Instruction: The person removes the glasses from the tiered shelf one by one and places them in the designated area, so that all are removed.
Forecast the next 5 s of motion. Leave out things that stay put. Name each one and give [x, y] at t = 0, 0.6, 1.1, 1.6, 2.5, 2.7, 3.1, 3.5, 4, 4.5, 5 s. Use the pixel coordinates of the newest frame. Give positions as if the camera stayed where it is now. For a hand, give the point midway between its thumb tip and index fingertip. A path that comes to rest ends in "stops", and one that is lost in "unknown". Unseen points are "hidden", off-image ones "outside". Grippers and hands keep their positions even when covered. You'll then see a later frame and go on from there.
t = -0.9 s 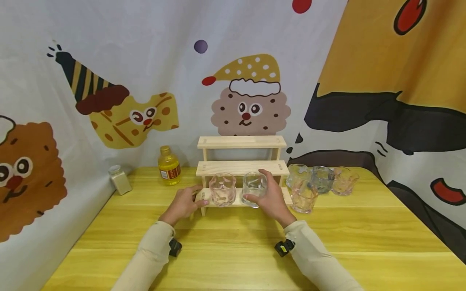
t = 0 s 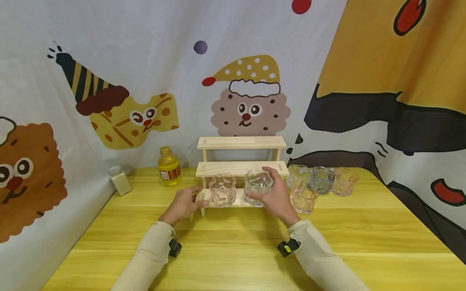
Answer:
clear glass cup: [258, 188] [283, 187] [312, 182] [333, 182] [337, 191] [333, 195] [331, 197] stops
right hand: [256, 181] [282, 179] [313, 174] [333, 174] [336, 183] [333, 187] [330, 190] [329, 192] [329, 193] [333, 190] [305, 181]

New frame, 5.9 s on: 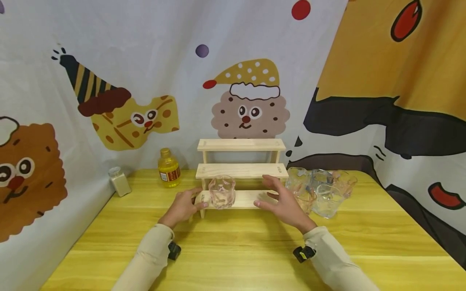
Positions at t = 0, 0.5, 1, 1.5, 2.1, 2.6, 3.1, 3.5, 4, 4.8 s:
pink glass cup: [222, 191] [222, 191] [222, 191] [221, 191] [223, 193] [238, 192] [260, 195] [278, 198] [306, 199] [356, 199]
right hand: [259, 188] [236, 189] [224, 187] [221, 185] [222, 184] [236, 184] [259, 188] [277, 191] [304, 192] [357, 190]

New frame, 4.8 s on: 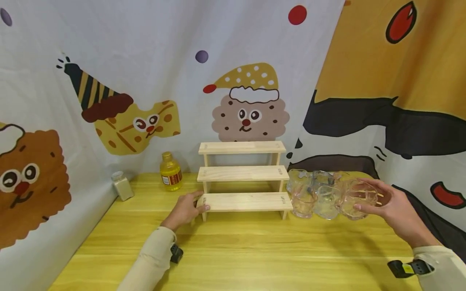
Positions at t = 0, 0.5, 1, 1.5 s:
pink glass cup: [358, 200] [369, 195] [361, 201] [357, 203]
right hand: [358, 190] [372, 188] [364, 195] [360, 197]

